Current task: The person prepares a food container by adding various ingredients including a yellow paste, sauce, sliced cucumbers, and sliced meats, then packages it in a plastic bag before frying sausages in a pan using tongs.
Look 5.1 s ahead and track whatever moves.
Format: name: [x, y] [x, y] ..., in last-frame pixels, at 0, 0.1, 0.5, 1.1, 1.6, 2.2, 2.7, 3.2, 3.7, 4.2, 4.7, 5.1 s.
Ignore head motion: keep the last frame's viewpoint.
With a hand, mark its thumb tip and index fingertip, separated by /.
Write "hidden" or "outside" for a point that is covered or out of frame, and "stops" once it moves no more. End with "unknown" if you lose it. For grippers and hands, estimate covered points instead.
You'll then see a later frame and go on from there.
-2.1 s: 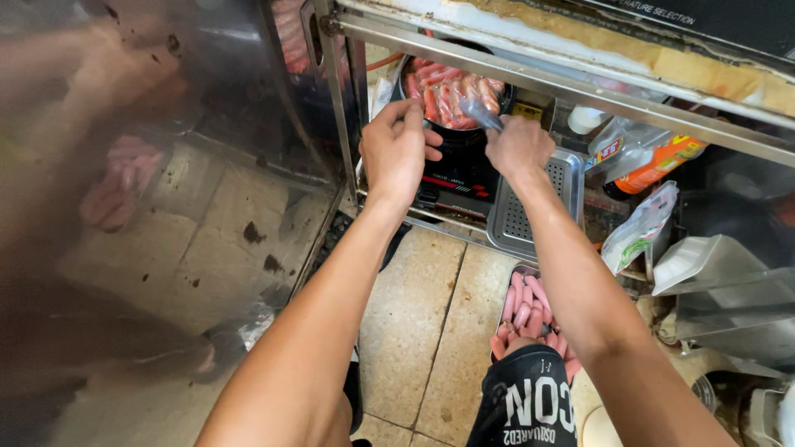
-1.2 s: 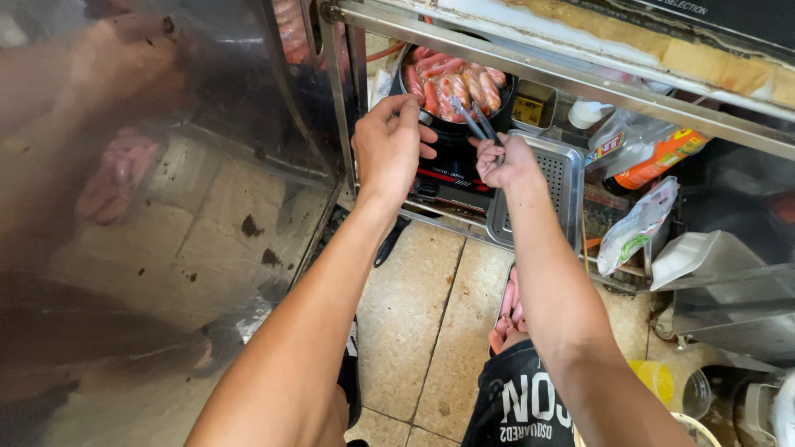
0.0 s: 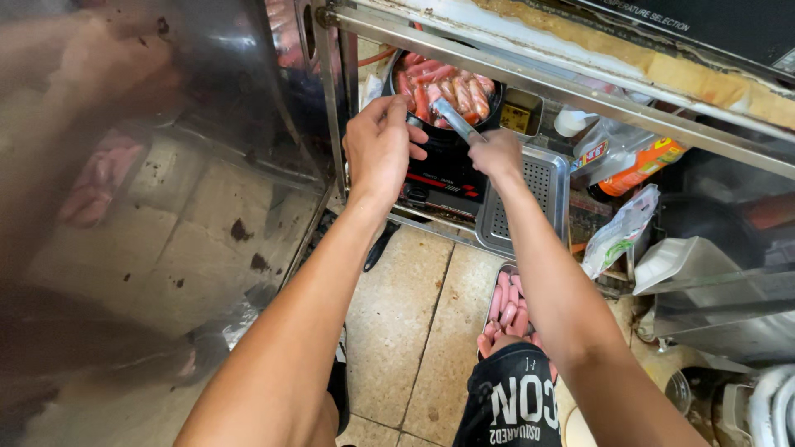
metal tongs: [457, 122] [461, 131] [449, 135] [451, 120] [438, 113] [436, 119] [428, 121] [420, 107] [409, 99] [419, 113] [442, 107] [484, 104]
browned pink sausage: [421, 103] [421, 103] [421, 103] [421, 103] [421, 103] [408, 92] [397, 94] [396, 94] hidden hidden hidden hidden
left hand: [403, 97]/[414, 102] [406, 98]/[415, 104] [400, 105]/[407, 108] [392, 99]/[396, 96] [392, 99]/[398, 97] [380, 98]/[383, 95] [369, 95]/[373, 91] [367, 93]/[372, 90] [373, 102]/[382, 98] [370, 101]/[378, 98] [387, 97]/[392, 102] [390, 98]/[395, 101]
right hand: [470, 137]/[473, 152] [475, 137]/[469, 148] [461, 139]/[441, 145] [451, 136]/[463, 127] [445, 123]/[473, 94] [454, 127]/[451, 138] [448, 124]/[424, 138] [428, 124]/[434, 108] [428, 120]/[430, 110] [437, 117]/[434, 128] [455, 100]/[443, 127] [501, 111]/[498, 92]

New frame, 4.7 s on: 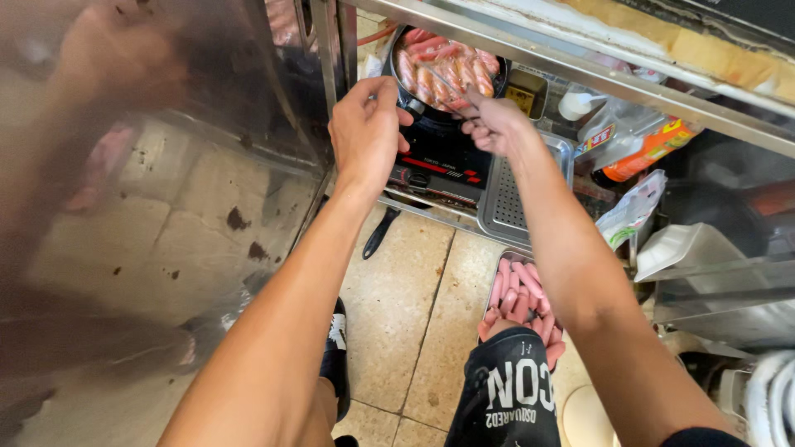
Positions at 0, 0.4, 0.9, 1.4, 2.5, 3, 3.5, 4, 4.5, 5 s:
metal tongs: [455, 97] [499, 96] [504, 84] [512, 86] [508, 75] [512, 84] [515, 95] [498, 61] [454, 44] [461, 43]
pink sausage: [457, 97] [457, 97] [469, 100] [483, 98] [482, 79] [479, 91] [471, 85] stops
left hand: [393, 80]/[399, 87] [396, 81]/[402, 86] [402, 78]/[413, 80] [414, 81]/[425, 86] [411, 78]/[422, 84] [418, 86]/[421, 90] [421, 89]/[421, 91] [421, 93]/[421, 96] [427, 94]/[428, 95] [435, 88]/[437, 93]
right hand: [469, 90]/[455, 118] [516, 104]/[515, 83] [522, 73]/[526, 54] [526, 73]/[536, 56] [537, 83]/[531, 62] [539, 90]/[533, 64] [534, 111]/[534, 91] [507, 78]/[513, 61] [469, 25]/[472, 18] [490, 37]/[481, 35]

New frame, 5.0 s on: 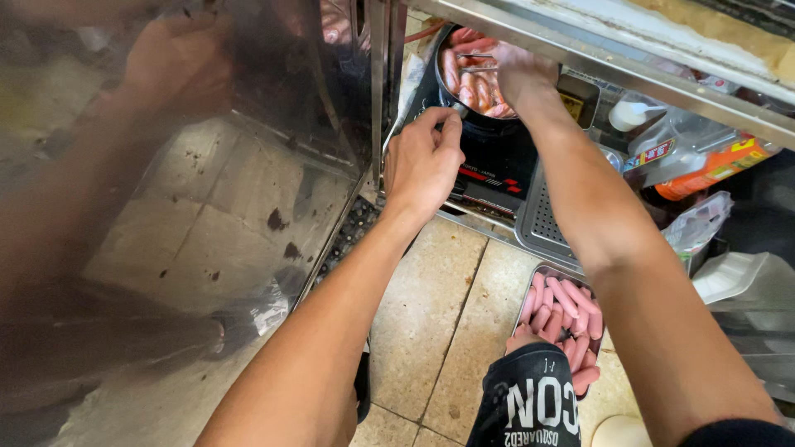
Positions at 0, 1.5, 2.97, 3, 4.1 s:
metal tongs: [481, 62] [501, 63] [521, 53] [524, 55] [488, 57]
right hand: [511, 58]/[502, 55] [505, 80]/[505, 93] [525, 69]/[531, 45] [526, 69]/[532, 47] [493, 75]/[502, 65]

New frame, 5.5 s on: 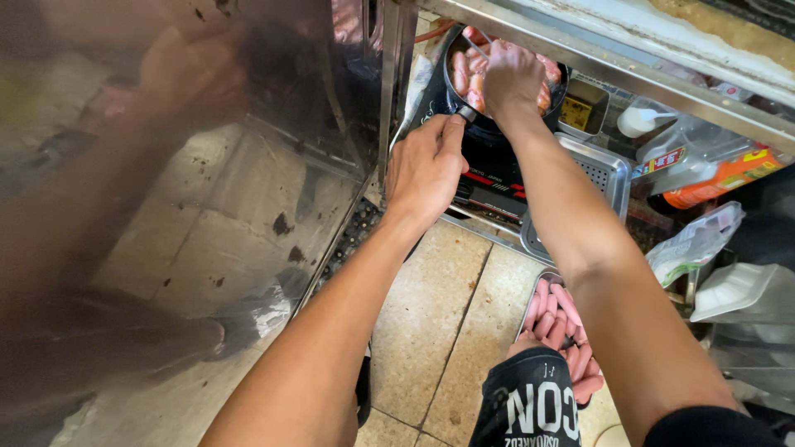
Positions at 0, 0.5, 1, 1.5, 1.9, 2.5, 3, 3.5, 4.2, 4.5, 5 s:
metal tongs: [478, 47] [480, 64] [448, 54] [436, 61] [446, 56] [499, 97] [446, 130] [419, 129] [474, 198] [503, 202] [479, 220]
left hand: [456, 115]/[460, 137] [433, 118]/[439, 144] [423, 104]/[430, 124] [417, 107]/[425, 121] [421, 108]/[431, 121] [429, 145]/[428, 115] [403, 170]/[395, 148] [374, 174]/[366, 144] [366, 143]/[365, 152] [397, 123]/[372, 86] [373, 143]/[331, 85]
right hand: [495, 53]/[498, 52] [487, 66]/[489, 70] [454, 61]/[451, 65] [440, 81]/[451, 68] [448, 77]/[456, 70] [496, 117]/[510, 102] [452, 151]/[462, 134] [425, 158]/[433, 142] [480, 225]/[463, 233] [505, 225]/[489, 230] [472, 244]/[491, 236]

